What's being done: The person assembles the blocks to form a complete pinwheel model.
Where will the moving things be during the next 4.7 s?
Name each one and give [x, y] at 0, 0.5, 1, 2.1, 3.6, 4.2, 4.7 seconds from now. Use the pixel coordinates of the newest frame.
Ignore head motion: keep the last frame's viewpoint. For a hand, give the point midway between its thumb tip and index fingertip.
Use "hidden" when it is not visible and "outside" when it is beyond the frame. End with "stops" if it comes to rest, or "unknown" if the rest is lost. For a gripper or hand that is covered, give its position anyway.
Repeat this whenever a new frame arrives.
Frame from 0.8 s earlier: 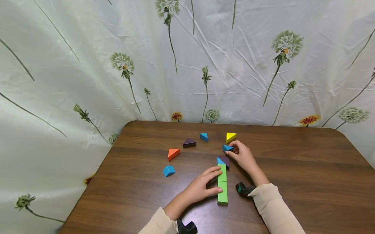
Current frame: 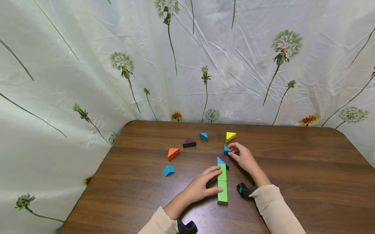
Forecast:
blue triangular block: [227, 150] [225, 149] [224, 150] [220, 152] stops
right hand: [227, 151] [225, 149] [223, 148] [218, 151] [217, 152] [220, 147] [219, 148]

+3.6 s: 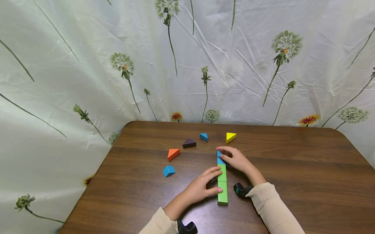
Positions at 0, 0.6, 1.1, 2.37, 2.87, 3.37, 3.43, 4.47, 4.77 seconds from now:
right hand: [217, 153] [220, 148] [219, 149] [219, 152] [221, 150] [221, 151] [221, 151] [230, 135] [230, 135]

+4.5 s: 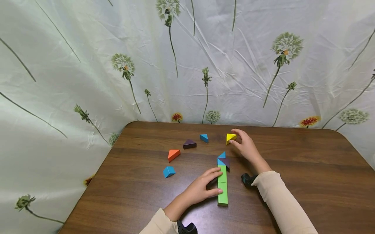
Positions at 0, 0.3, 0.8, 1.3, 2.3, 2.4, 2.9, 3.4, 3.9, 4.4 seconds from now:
yellow triangular block: [230, 137] [230, 137] [230, 138] [227, 139] [221, 146] [221, 146] [220, 149] [219, 151] stops
right hand: [230, 136] [230, 136] [231, 137] [228, 139] [220, 144] [220, 144] [219, 146] [218, 149] stops

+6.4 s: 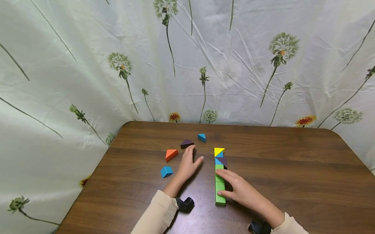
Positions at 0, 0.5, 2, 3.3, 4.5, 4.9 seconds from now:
blue triangular block: [202, 137] [202, 137] [201, 138] [209, 150] hidden [212, 153]
left hand: [198, 151] [197, 144] [200, 137] [207, 151] unknown

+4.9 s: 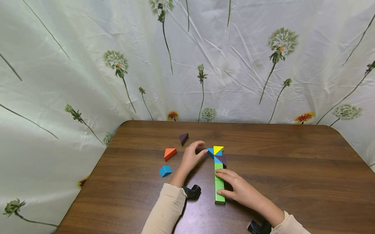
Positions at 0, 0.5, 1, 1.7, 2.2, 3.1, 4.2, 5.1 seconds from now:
dark purple triangular block: [184, 138] [184, 138] [184, 138] [183, 138] [185, 139] [194, 147] [199, 151] [205, 152]
left hand: [205, 147] [187, 137] [184, 136] [181, 136] [183, 137] [192, 145] [198, 152] [203, 153]

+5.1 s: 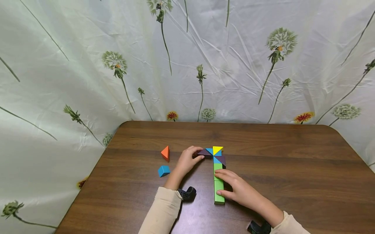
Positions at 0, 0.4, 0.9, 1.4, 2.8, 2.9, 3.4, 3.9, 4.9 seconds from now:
blue triangular block: [164, 171] [164, 171] [164, 171] [164, 171] [165, 170] [165, 170] [170, 169] [182, 167] [201, 165]
left hand: [202, 154] [204, 154] [204, 154] [201, 148] [165, 168] [165, 170] [168, 170] [180, 168] [200, 164]

